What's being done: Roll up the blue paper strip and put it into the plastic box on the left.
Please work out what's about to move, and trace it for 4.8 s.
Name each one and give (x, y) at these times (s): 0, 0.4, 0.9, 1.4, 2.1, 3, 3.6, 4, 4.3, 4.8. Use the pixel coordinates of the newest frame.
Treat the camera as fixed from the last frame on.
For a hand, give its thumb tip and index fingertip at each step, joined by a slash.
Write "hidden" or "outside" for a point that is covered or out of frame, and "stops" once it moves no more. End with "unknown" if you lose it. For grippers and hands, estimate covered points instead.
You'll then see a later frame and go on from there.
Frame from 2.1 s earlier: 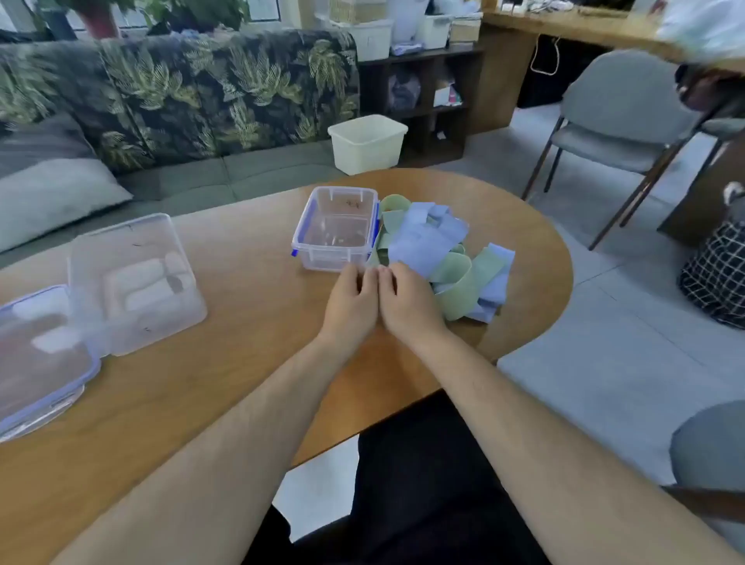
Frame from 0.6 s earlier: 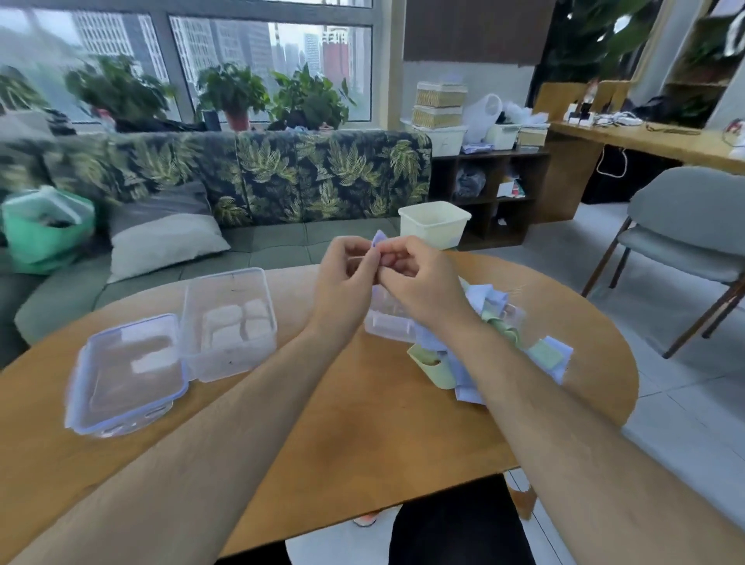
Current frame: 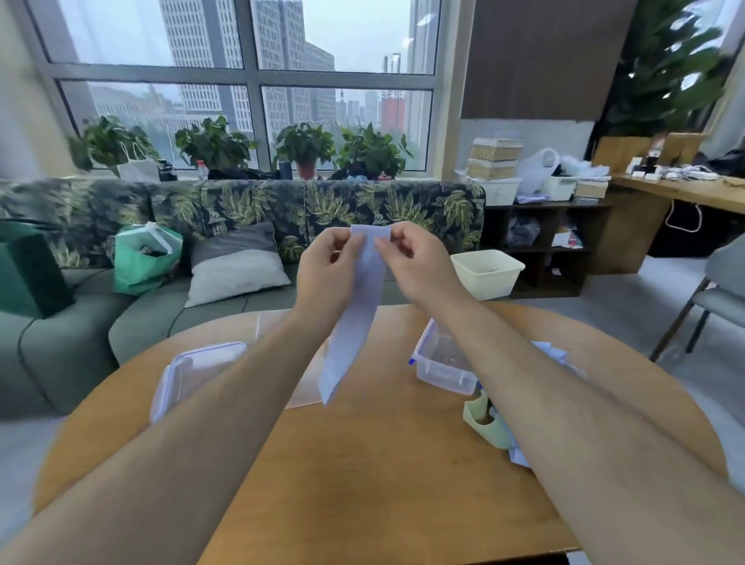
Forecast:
blue paper strip: (357, 312) (377, 357) (377, 447) (378, 447) (381, 443) (378, 442) stops
left hand: (357, 236)/(362, 246) (352, 267)/(350, 285) (361, 369)/(359, 379) (360, 386)/(353, 374) (366, 389)/(362, 373) (367, 399)/(365, 383) (368, 425)/(361, 403) (371, 435)/(363, 407) (368, 445)/(363, 424) (363, 466)/(360, 443)
right hand: (381, 240)/(384, 250) (375, 279)/(381, 295) (375, 378)/(386, 388) (391, 383)/(391, 373) (391, 394)/(385, 378) (390, 400)/(386, 386) (387, 427)/(386, 410) (390, 432)/(387, 414) (387, 451)/(388, 424) (386, 462)/(388, 437)

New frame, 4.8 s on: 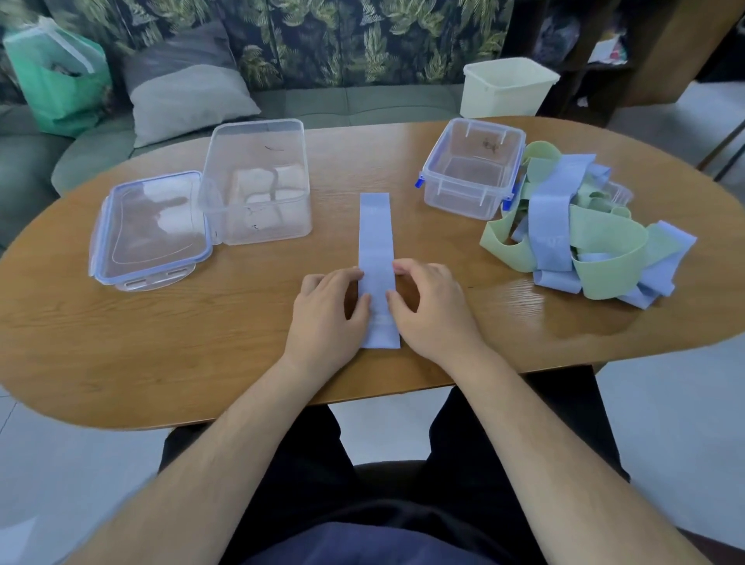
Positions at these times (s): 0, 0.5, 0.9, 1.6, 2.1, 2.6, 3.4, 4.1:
left hand: (364, 295)/(359, 272) (357, 323)/(357, 296) (358, 340)/(361, 318) (365, 348)/(364, 341) (367, 345)/(368, 346) (367, 335)/(367, 334) (369, 333)/(366, 335) (362, 330)/(366, 323)
right hand: (391, 289)/(393, 263) (405, 318)/(405, 294) (402, 335)/(396, 309) (396, 352)/(392, 344) (395, 346)/(392, 349) (399, 338)/(389, 340) (396, 335)/(389, 337) (396, 330)/(388, 326)

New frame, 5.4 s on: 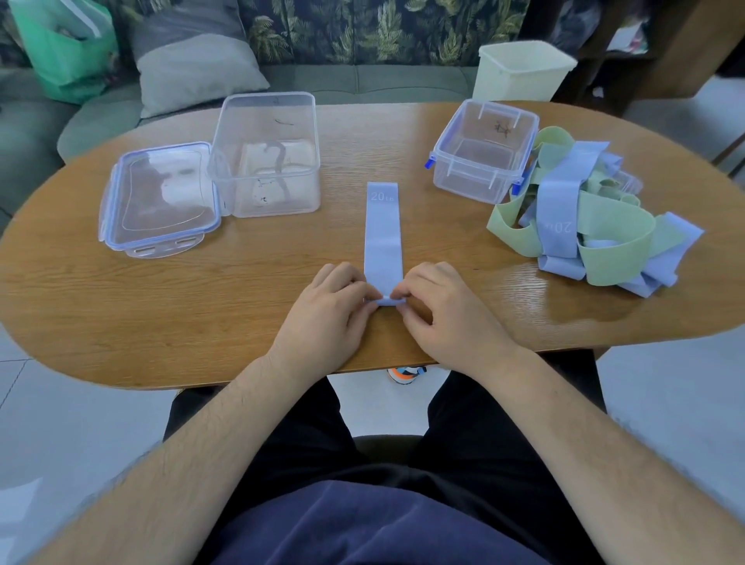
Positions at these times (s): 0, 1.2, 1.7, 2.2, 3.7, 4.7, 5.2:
blue paper strip: (383, 243) (385, 247) (385, 246) (386, 243) (384, 260) stops
left hand: (372, 300)/(373, 296) (374, 295)/(373, 293) (377, 295)/(374, 290) (377, 277)/(378, 275) (382, 297)/(378, 291) (379, 290)/(377, 279) (379, 287)/(377, 278)
right hand: (404, 301)/(395, 297) (401, 298)/(398, 296) (401, 290)/(397, 290) (401, 280)/(394, 278) (409, 300)/(405, 292) (407, 295)/(403, 288) (404, 290)/(400, 277)

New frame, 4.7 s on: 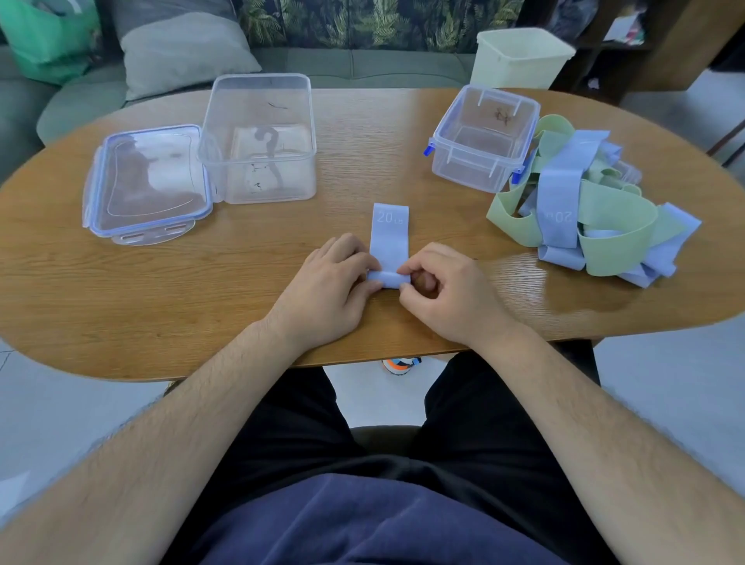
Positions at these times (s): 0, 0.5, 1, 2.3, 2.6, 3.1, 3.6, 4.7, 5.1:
blue paper strip: (389, 248) (387, 247) (387, 252) (384, 270) (382, 277) (386, 275) (388, 269) (335, 215) (297, 210)
left hand: (377, 279)/(375, 268) (378, 276)/(376, 267) (383, 280)/(376, 265) (378, 274)/(367, 266) (385, 287)/(374, 267) (390, 284)/(378, 259) (389, 280)/(375, 260) (349, 221)/(335, 211) (296, 213)/(288, 201)
right hand: (406, 284)/(402, 277) (404, 280)/(399, 266) (404, 281)/(398, 264) (392, 288)/(396, 266) (399, 275)/(398, 270) (400, 268)/(398, 262) (403, 264)/(396, 263) (351, 205)/(341, 222) (287, 213)/(289, 200)

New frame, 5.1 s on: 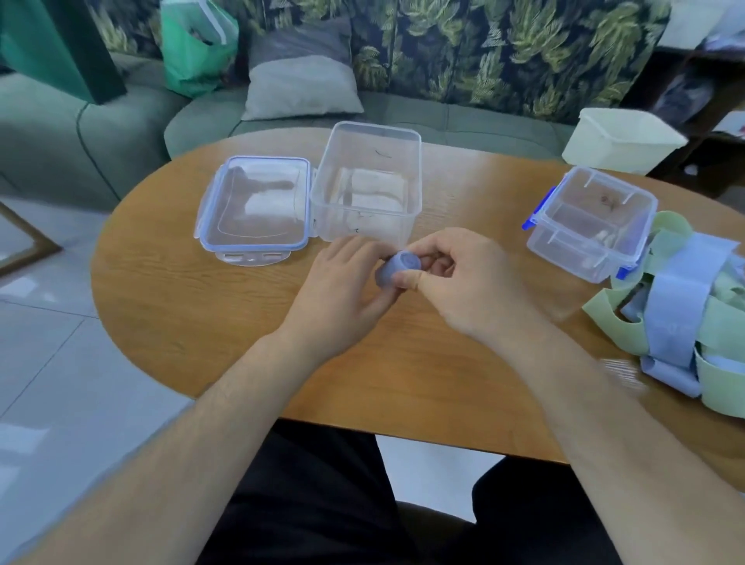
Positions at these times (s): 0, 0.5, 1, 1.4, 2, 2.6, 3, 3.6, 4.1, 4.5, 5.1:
blue paper strip: (398, 269) (353, 206) (348, 177) (331, 219) stops
blue paper strip: (680, 303) (680, 303) (680, 303) (680, 303) (680, 303) (680, 303) (680, 303) (699, 270) (689, 273) (696, 256) (522, 196)
left hand: (400, 275)/(391, 258) (344, 220)/(346, 209) (338, 218)/(316, 193) (335, 218)/(321, 195) (331, 219)/(320, 193) (327, 218)/(317, 192) (430, 247)/(432, 249) (662, 304)/(668, 286) (671, 293)/(681, 260) (732, 227)/outside (518, 190)/(495, 174)
right hand: (392, 274)/(398, 262) (350, 214)/(344, 189) (353, 172)/(353, 172) (342, 210)/(327, 202) (335, 213)/(336, 215) (342, 189)/(351, 211) (440, 230)/(449, 254) (704, 313)/(699, 301) (710, 293)/(704, 294) outside (561, 198)/(550, 187)

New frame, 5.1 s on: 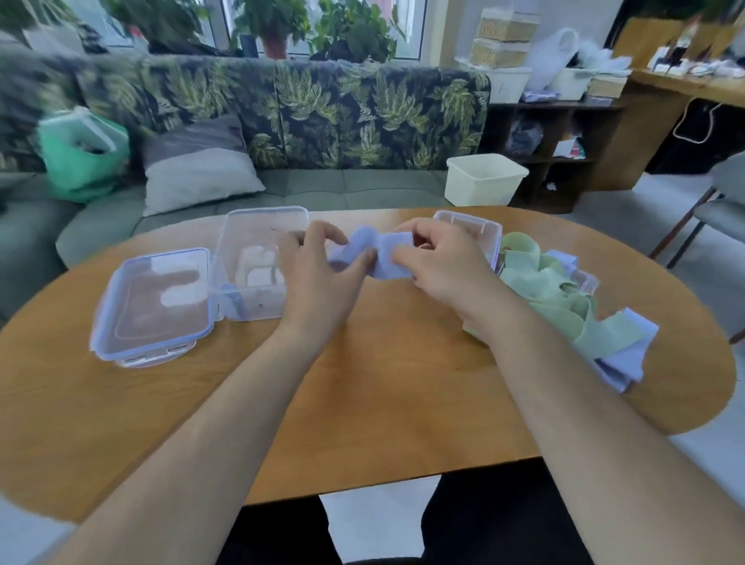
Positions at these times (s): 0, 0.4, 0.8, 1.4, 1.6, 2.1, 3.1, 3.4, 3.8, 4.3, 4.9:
blue paper strip: (380, 252) (374, 285) (386, 229) (368, 399) (367, 390) (366, 380) (368, 378) (368, 371) (368, 368) (370, 367) (369, 378)
left hand: (369, 250)/(348, 241) (356, 200)/(355, 211) (364, 145)/(367, 166) (365, 286)/(364, 310) (361, 302)/(361, 317) (356, 305)/(355, 290) (354, 329)/(349, 312) (354, 327)/(348, 309) (354, 334)/(351, 316) (353, 352)/(351, 334) (357, 407)/(353, 381)
right hand: (400, 251)/(388, 245) (381, 203)/(386, 192) (401, 151)/(411, 150) (383, 296)/(393, 305) (378, 307)/(390, 317) (393, 299)/(394, 278) (394, 337)/(381, 308) (390, 331)/(382, 303) (391, 341)/(379, 311) (396, 358)/(383, 322) (393, 414)/(386, 380)

